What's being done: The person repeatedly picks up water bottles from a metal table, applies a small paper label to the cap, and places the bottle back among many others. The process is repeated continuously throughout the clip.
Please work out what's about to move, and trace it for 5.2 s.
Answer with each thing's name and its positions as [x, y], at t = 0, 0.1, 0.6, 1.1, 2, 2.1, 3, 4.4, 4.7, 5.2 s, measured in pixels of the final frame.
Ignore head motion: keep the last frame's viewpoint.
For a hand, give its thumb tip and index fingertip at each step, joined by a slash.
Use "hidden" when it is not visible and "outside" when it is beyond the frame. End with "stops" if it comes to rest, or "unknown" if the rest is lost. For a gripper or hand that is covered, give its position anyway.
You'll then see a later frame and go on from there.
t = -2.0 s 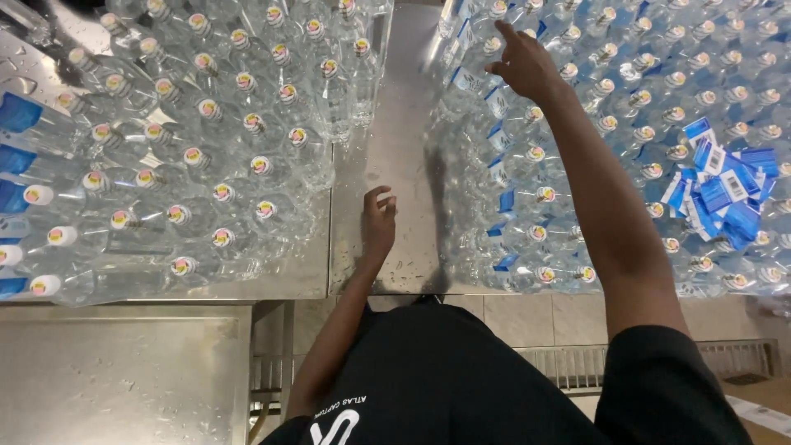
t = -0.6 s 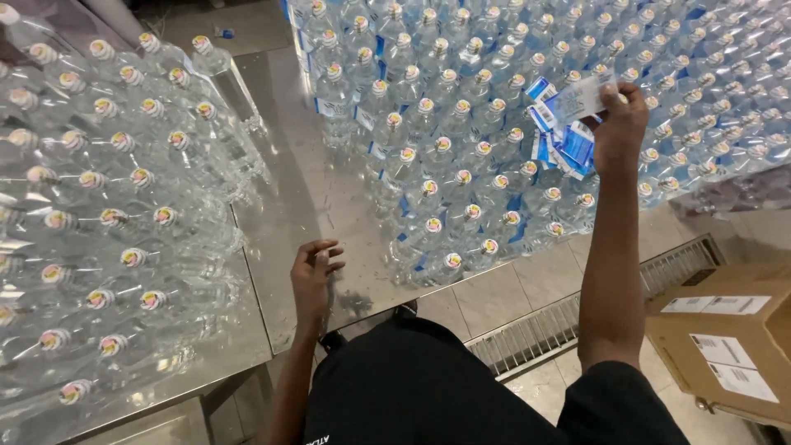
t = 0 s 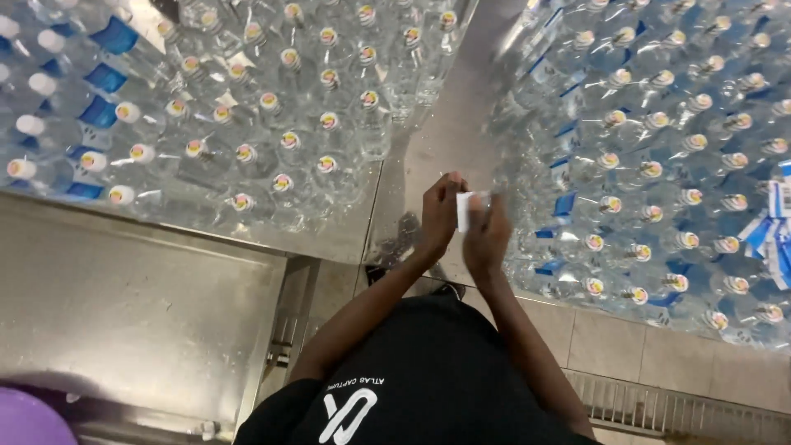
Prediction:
blue and white sleeve label: [466, 211] [431, 211] [380, 210] [380, 215] [436, 227] [438, 230] [456, 181] [455, 167] [453, 167] [452, 177]
clear water bottle: [372, 127] [372, 127] [372, 127] [387, 144] [441, 183] [441, 183] [441, 183] [450, 177] stops
left hand: [455, 169]/[465, 193] [440, 169]/[448, 203] [380, 217]/[374, 208] [379, 222]/[382, 226] [446, 232]/[427, 228] [431, 221]/[425, 226] [439, 145]/[434, 134] [432, 171]/[453, 144] [442, 185]/[448, 149] [436, 168]/[443, 153]
right hand: [474, 198]/[478, 209] [418, 227]/[429, 240] [383, 167]/[393, 163] [371, 167]/[396, 127] [446, 228]/[448, 222] [448, 230]/[450, 222] [486, 177]/[477, 167] [463, 182]/[470, 158] [469, 176]/[469, 158] [466, 186]/[470, 166]

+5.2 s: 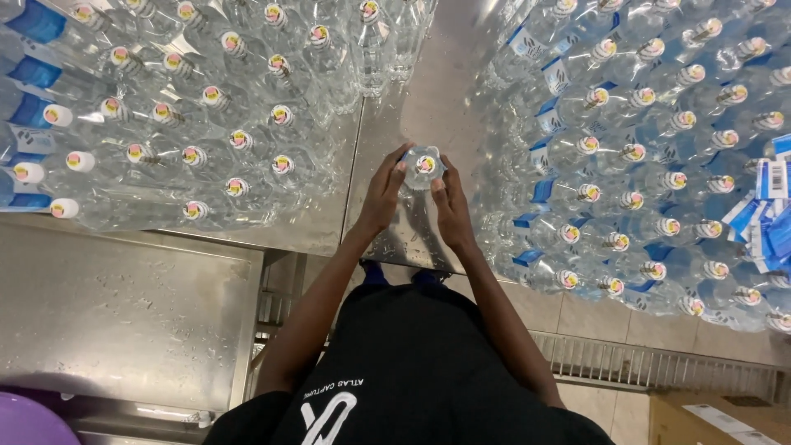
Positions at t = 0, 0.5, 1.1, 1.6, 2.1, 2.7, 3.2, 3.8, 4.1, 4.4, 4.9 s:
blue and white sleeve label: [421, 168] [419, 172] [417, 175] [415, 177] [413, 179] [503, 98] hidden hidden hidden hidden hidden
clear water bottle: [421, 171] [419, 172] [417, 173] [416, 174] [417, 176] [518, 94] hidden hidden hidden hidden hidden
blue and white sleeve label: hidden hidden hidden hidden hidden hidden outside [678, 204] [494, 204] [364, 216] [344, 206]
left hand: [403, 161]/[411, 142] [393, 157]/[413, 144] [390, 158]/[414, 146] [390, 168]/[396, 165] [396, 156]/[398, 159] [451, 151]/[450, 129] [422, 212]/[414, 197] [603, 219]/[595, 179] [502, 204]/[499, 193] [356, 172]/[380, 209] [349, 201]/[342, 185]
right hand: [436, 179]/[441, 154] [427, 188]/[436, 157] [413, 195]/[440, 159] [411, 197]/[435, 158] [413, 180]/[420, 156] [518, 102]/[532, 62] [768, 192]/[790, 173] [729, 209]/[728, 197] [537, 188]/[528, 199] [340, 233]/[356, 245] [354, 164]/[368, 180]

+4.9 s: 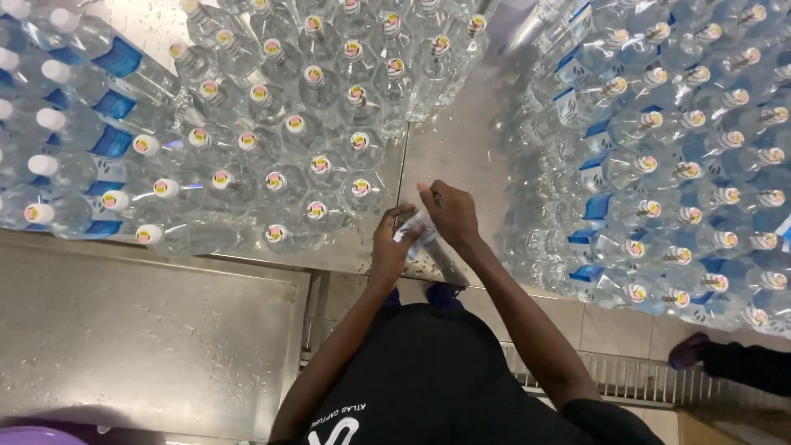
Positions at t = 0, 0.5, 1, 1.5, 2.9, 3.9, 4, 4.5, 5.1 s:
blue and white sleeve label: [414, 227] [424, 254] [453, 218] [490, 237] [511, 171] [507, 164] [508, 162] [505, 171] [504, 175]
clear water bottle: [459, 61] [458, 61] [481, 175] [498, 176] stops
left hand: [424, 222]/[412, 208] [438, 247]/[430, 247] [474, 222]/[453, 216] [513, 257]/[483, 223] [499, 150]/[511, 138] [496, 158]/[509, 141] [489, 161]/[502, 145] [486, 163]/[495, 143] [487, 168]/[495, 147]
right hand: [424, 187]/[435, 202] [445, 85]/[481, 35] [480, 191]/[498, 175] [501, 236]/[498, 226] [530, 163]/[530, 150] [521, 158]/[513, 145] [524, 157]/[516, 143] [533, 170]/[520, 151] [521, 187]/[518, 159]

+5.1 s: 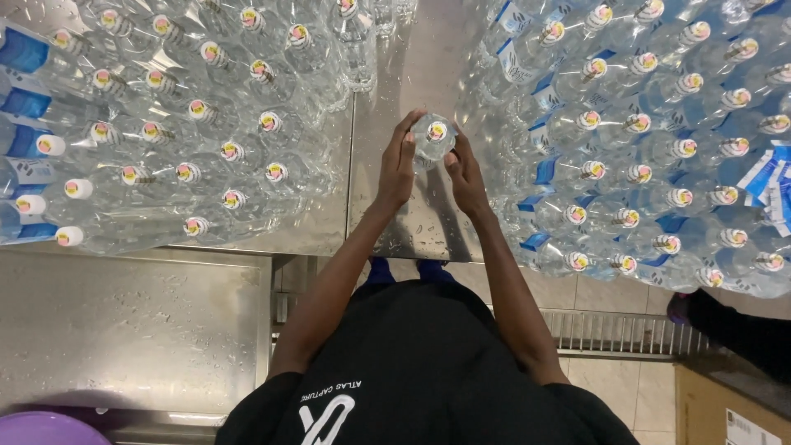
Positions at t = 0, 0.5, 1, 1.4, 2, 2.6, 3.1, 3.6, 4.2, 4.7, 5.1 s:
clear water bottle: [433, 140] [430, 142] [430, 142] [432, 144] [433, 146] [522, 116] [522, 116] [522, 116] hidden hidden hidden
blue and white sleeve label: hidden hidden hidden hidden hidden hidden outside [721, 192] [409, 200] [357, 223] [338, 235]
left hand: [407, 134]/[419, 110] [403, 140]/[416, 116] [398, 149]/[404, 135] [408, 146]/[409, 143] [408, 139]/[408, 137] [492, 156]/[471, 128] [516, 155]/[488, 132] [586, 173]/[583, 139] [400, 159]/[412, 204] [358, 219]/[345, 195] [334, 223]/[336, 220]
right hand: [449, 152]/[450, 120] [421, 171]/[453, 124] [422, 167]/[452, 123] [415, 170]/[454, 124] [415, 168]/[449, 136] [528, 224]/[533, 204] [780, 210]/outside [739, 202]/[760, 188] [399, 183]/[413, 201] [336, 160]/[340, 169] [291, 205]/[309, 163]

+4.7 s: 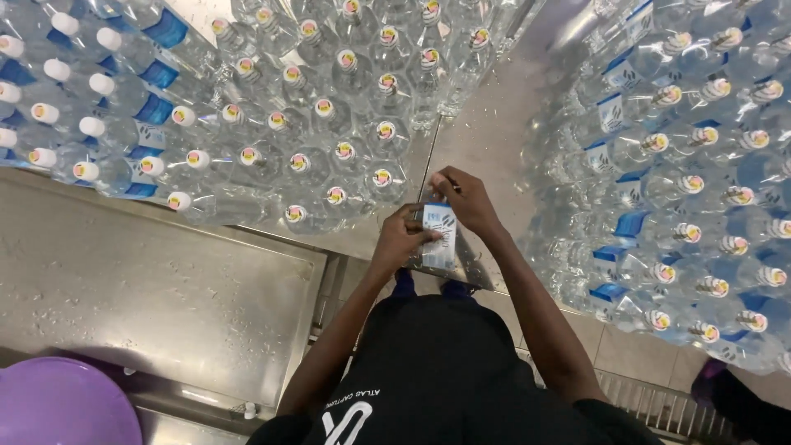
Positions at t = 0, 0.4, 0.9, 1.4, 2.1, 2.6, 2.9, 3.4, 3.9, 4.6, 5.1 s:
blue and white sleeve label: [439, 236] [421, 245] [447, 249] [485, 217] [497, 227] [507, 237] [498, 248] [505, 275] [517, 281] [537, 260] [557, 171]
clear water bottle: [384, 193] [383, 192] [481, 189] [507, 182] stops
left hand: [442, 233]/[429, 207] [421, 233]/[420, 230] [460, 225]/[450, 233] [493, 214]/[486, 206] [511, 224]/[494, 214] [521, 212]/[499, 229] [514, 219]/[511, 225] [501, 257]/[498, 255] [510, 247]/[505, 253] [519, 226]/[515, 242] [559, 180]/[529, 178]
right hand: [434, 173]/[431, 182] [374, 208]/[398, 172] [467, 205]/[490, 182] [498, 221]/[507, 206] [511, 223]/[507, 223] [538, 216]/[533, 210] [501, 244]/[508, 238] [522, 267]/[526, 266] [540, 273]/[535, 280] [576, 249]/[557, 258] [546, 212]/[558, 207]

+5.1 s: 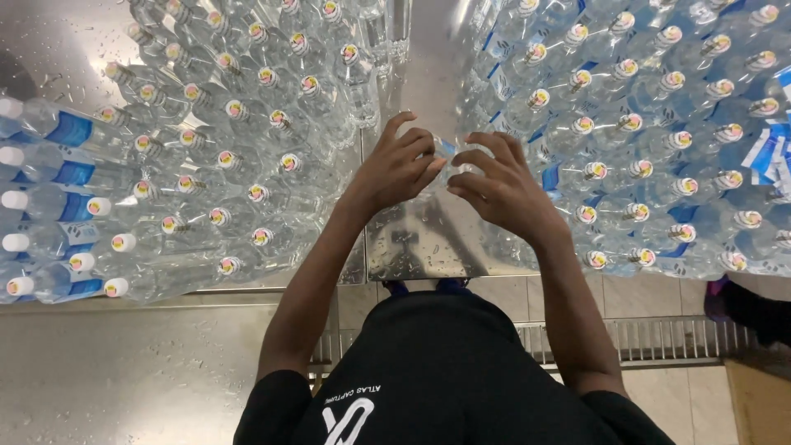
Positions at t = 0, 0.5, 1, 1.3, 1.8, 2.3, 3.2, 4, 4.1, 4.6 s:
blue and white sleeve label: [445, 155] [438, 160] [435, 160] [433, 164] [432, 170] [429, 173] [429, 176] hidden hidden hidden
clear water bottle: [429, 167] [432, 170] [432, 170] [431, 172] [431, 174] [430, 173] [430, 173] [504, 170] [509, 170] [522, 173]
left hand: [448, 162]/[426, 168] [422, 152]/[423, 131] [418, 150]/[428, 135] [415, 151]/[425, 137] [404, 158]/[423, 143] [409, 181]/[405, 164] [399, 178]/[402, 179] [495, 190]/[480, 164] [498, 189]/[484, 164] [503, 201]/[482, 174]
right hand: [450, 194]/[456, 186] [436, 189]/[438, 176] [434, 196]/[439, 183] [452, 157]/[447, 140] [459, 163]/[445, 148] [450, 176]/[450, 149] [418, 199]/[441, 162] [618, 243]/[625, 226] [746, 209]/[752, 202] outside

